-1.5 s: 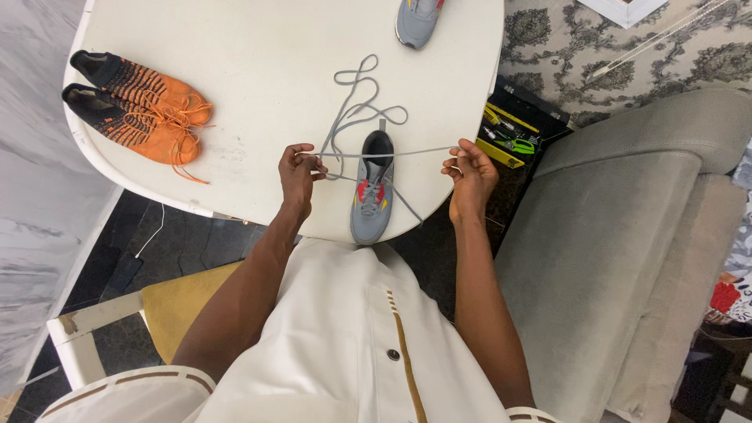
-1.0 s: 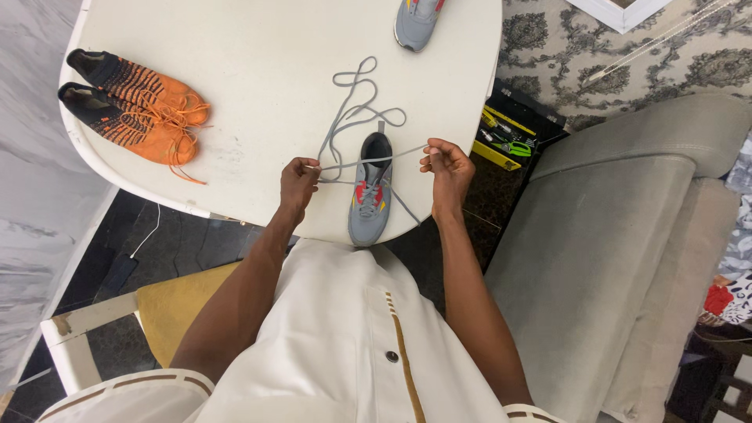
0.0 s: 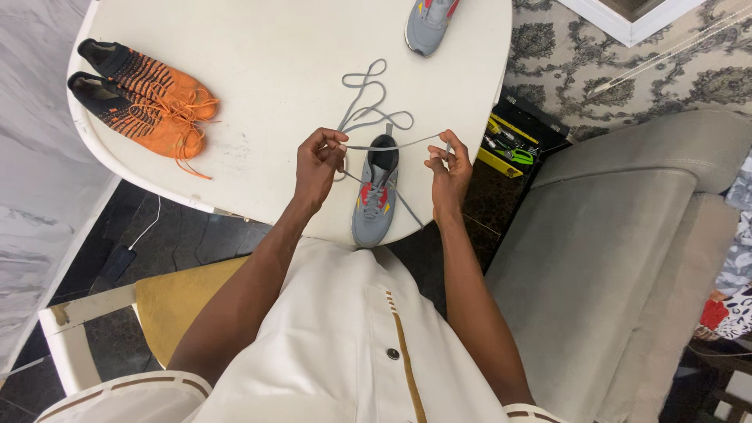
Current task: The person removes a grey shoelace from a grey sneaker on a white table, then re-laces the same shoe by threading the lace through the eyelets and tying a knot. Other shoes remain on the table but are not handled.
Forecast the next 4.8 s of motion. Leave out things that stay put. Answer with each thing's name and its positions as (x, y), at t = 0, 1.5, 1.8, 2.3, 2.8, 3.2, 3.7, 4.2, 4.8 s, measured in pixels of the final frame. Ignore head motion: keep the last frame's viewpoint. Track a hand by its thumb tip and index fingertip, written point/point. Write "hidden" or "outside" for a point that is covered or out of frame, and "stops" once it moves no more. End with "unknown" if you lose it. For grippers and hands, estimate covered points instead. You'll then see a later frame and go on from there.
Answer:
grey shoelace: (385, 148) (434, 190) (414, 182) (373, 203) (370, 197) (370, 197) (372, 198) (372, 198) (339, 164)
left hand: (343, 148)/(346, 142) (388, 225)/(392, 216) (374, 203)/(382, 200) (365, 199)/(368, 196) (363, 182)/(361, 173) (363, 181)/(364, 177) (364, 180)/(365, 180) (366, 179)/(368, 176) (290, 147)/(290, 151)
right hand: (430, 154)/(445, 132) (497, 133)/(494, 123) (449, 135)/(451, 122) (384, 174)/(384, 174) (378, 178)/(378, 178) (377, 175)/(377, 175) (377, 176)/(376, 176) (381, 178)/(380, 175) (375, 176)/(381, 181)

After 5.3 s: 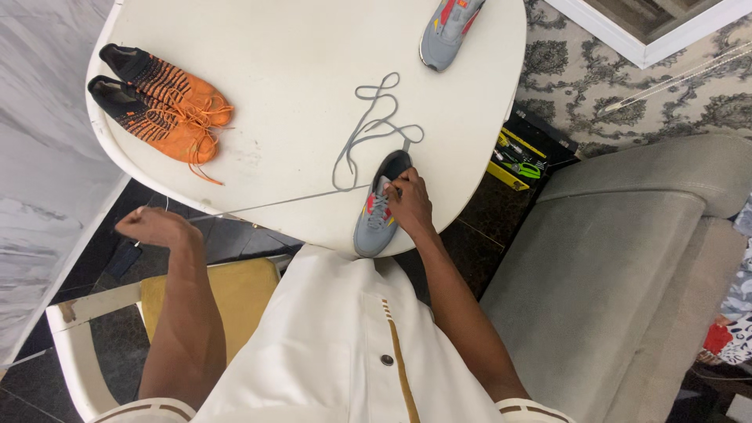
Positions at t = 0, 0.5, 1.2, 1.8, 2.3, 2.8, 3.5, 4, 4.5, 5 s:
grey sneaker with red and yellow accents: (381, 206) (391, 204) (391, 204) (391, 204) (391, 204) (391, 204) (391, 204) (401, 165) (411, 160) (432, 147)
grey shoelace: (288, 201) (349, 207) (383, 216) (378, 211) (377, 215) (378, 218) (338, 164) (352, 171) (364, 174) (377, 167)
left hand: (143, 210)/(140, 210) (350, 205)/(343, 183) (363, 194)/(371, 207) (368, 203)/(370, 211) (378, 228)/(376, 237) (380, 234)/(370, 229) (330, 151)/(343, 169) (355, 162)/(360, 172) (364, 166)/(367, 167) (372, 157)/(379, 155)
right hand: (385, 187)/(387, 197) (409, 201)/(416, 184) (412, 209)/(398, 210) (383, 219)/(379, 217) (383, 227)/(377, 213) (386, 221)/(373, 208) (377, 176)/(371, 162) (377, 189)/(432, 159) (388, 181)/(435, 165) (407, 167)/(453, 154)

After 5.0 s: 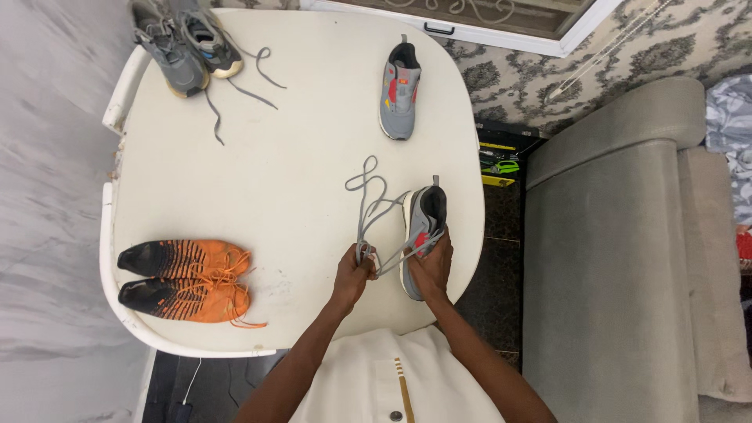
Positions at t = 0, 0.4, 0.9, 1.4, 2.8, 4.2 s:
grey sneaker with red and yellow accents: (423, 239) (417, 218) (438, 205) (435, 194) (482, 149) (482, 149)
grey shoelace: (378, 261) (394, 225) (422, 197) (463, 141) stops
grey sneaker with red and yellow accents: (399, 92) (399, 92) (399, 92) (370, 223) (352, 253) (332, 253)
grey shoelace: (371, 202) (371, 202) (371, 202) (371, 202) (388, 242) (384, 238)
left hand: (371, 257)/(375, 251) (388, 210)/(379, 188) (408, 180)/(409, 151) (386, 219)/(372, 208) (371, 271)/(363, 264) (386, 293)/(391, 293)
right hand: (406, 251)/(441, 222) (397, 233)/(430, 201) (414, 215)/(443, 185) (412, 212)/(451, 173) (404, 310)/(398, 307) (440, 248)/(440, 241)

